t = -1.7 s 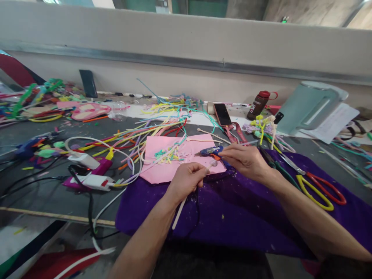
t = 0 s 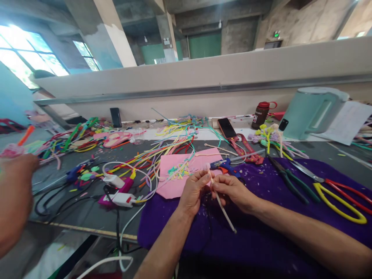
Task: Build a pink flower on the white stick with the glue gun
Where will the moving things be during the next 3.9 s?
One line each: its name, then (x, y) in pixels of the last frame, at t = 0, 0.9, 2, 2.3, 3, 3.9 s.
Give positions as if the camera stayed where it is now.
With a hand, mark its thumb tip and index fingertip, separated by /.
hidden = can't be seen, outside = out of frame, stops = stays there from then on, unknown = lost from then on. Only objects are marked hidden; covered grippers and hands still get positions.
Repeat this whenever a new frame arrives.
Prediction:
white stick with pink flower: (219, 201) (202, 196) (180, 195) (175, 190) (175, 191) (174, 196)
left hand: (212, 176)/(214, 176) (193, 167)/(195, 170) (178, 172)/(182, 172) (170, 170)/(174, 171) (170, 170)/(174, 170) (171, 174)/(175, 175)
right hand: (213, 186)/(215, 193) (214, 185)/(217, 190) (193, 182)/(188, 161) (205, 168)/(205, 176) (238, 166)/(235, 164) (195, 163)/(193, 162)

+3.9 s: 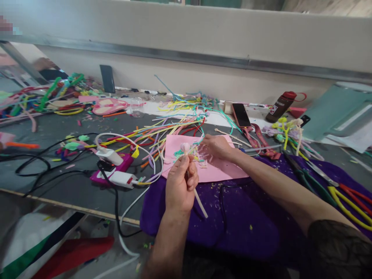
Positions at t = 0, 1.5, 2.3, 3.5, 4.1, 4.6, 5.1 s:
white stick with pink flower: (193, 184) (251, 186) (248, 187) (251, 189) (256, 188) (261, 188) (260, 193)
left hand: (190, 157)/(194, 159) (262, 160)/(259, 168) (258, 162)/(255, 169) (259, 163)/(257, 168) (258, 161)/(254, 164) (262, 165)/(256, 167) (259, 163)/(256, 170)
right hand: (205, 147)/(202, 146) (268, 162)/(263, 162) (262, 163)/(258, 166) (265, 165)/(257, 163) (268, 164)/(264, 166) (268, 166)/(262, 167) (265, 166)/(261, 164)

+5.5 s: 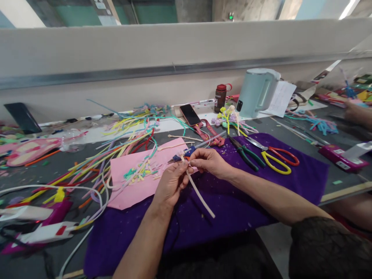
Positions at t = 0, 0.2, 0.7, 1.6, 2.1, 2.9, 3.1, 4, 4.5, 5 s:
white stick with pink flower: (195, 188) (195, 190) (195, 194) (190, 191) (180, 186) (179, 187) (177, 188) (181, 194) (184, 194) (182, 188)
blue glue gun: (184, 155) (184, 155) (184, 155) (184, 155) (184, 155) (181, 152) (185, 138) (188, 140) (194, 167) (198, 162)
left hand: (188, 163)/(190, 169) (188, 163)/(191, 170) (190, 165)/(193, 171) (184, 162)/(185, 170) (170, 160)/(172, 166) (168, 161)/(171, 166) (165, 163)/(168, 165) (169, 162)/(172, 167) (173, 163)/(175, 168) (174, 163)/(176, 171)
right hand: (191, 164)/(192, 164) (191, 164)/(192, 164) (194, 167)/(194, 167) (204, 142)/(200, 144) (202, 148)/(200, 150) (191, 154)/(198, 156) (199, 142)/(199, 144) (202, 154)/(199, 154) (207, 173)/(202, 168) (208, 169)/(207, 170)

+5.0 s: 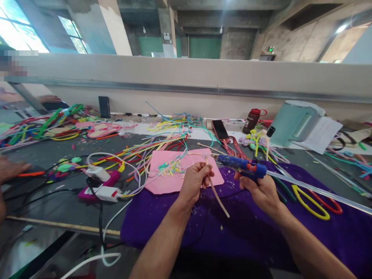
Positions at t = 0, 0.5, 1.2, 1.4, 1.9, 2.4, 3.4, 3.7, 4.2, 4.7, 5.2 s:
white stick with pink flower: (214, 189) (214, 188) (214, 189) (214, 189) (214, 190) (214, 190) (211, 187) (212, 189) (216, 202) (220, 205) (210, 209)
blue glue gun: (244, 167) (242, 167) (239, 168) (238, 169) (237, 169) (237, 169) (236, 160) (219, 160) (216, 163) stops
left hand: (212, 165)/(210, 173) (212, 166)/(212, 174) (213, 166)/(213, 174) (212, 165)/(212, 173) (213, 166)/(213, 173) (213, 166)/(212, 173) (206, 162)/(207, 169) (207, 163)/(209, 171) (221, 172)/(220, 180) (223, 175)/(223, 186) (227, 182)/(228, 191)
right hand: (242, 179)/(238, 180) (241, 179)/(238, 182) (239, 180)/(238, 184) (239, 181)/(239, 187) (237, 181)/(236, 185) (238, 181)/(237, 184) (237, 165)/(240, 176) (218, 166)/(222, 165) (232, 176)/(230, 173) (229, 178)/(228, 180) (244, 172)/(242, 175)

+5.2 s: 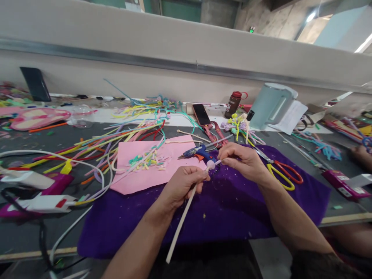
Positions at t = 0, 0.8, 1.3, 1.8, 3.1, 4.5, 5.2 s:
white stick with pink flower: (188, 205) (184, 205) (185, 206) (185, 207) (188, 203) (202, 187) (204, 193)
left hand: (207, 173)/(209, 181) (211, 180)/(210, 188) (211, 180)/(209, 188) (211, 181)/(209, 189) (212, 182)/(214, 193) (208, 168)/(209, 166) (204, 167)/(205, 168)
right hand: (225, 160)/(223, 163) (221, 170)/(220, 173) (221, 170)/(218, 174) (221, 170)/(218, 175) (235, 170)/(211, 170) (205, 176)/(202, 175) (202, 176)/(202, 180)

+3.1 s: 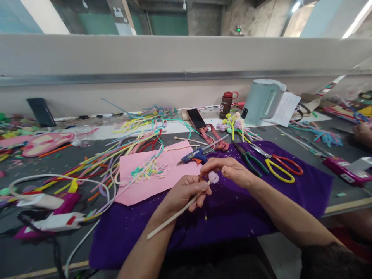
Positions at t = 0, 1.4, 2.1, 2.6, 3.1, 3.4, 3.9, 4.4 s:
white stick with pink flower: (186, 208) (198, 190) (201, 196) (201, 196) (202, 197) (204, 189) (209, 190) (207, 194)
left hand: (208, 184)/(210, 195) (201, 172)/(204, 170) (198, 171)/(200, 172) (198, 171)/(199, 173) (201, 175)/(203, 168) (201, 173)/(203, 168) (202, 174)/(201, 169) (200, 173)/(202, 174)
right hand: (224, 171)/(204, 173) (200, 180)/(198, 179) (197, 180)/(199, 183) (198, 180)/(199, 184) (198, 179)/(201, 183) (202, 176)/(203, 178) (203, 176)/(204, 179) (205, 175)/(205, 180)

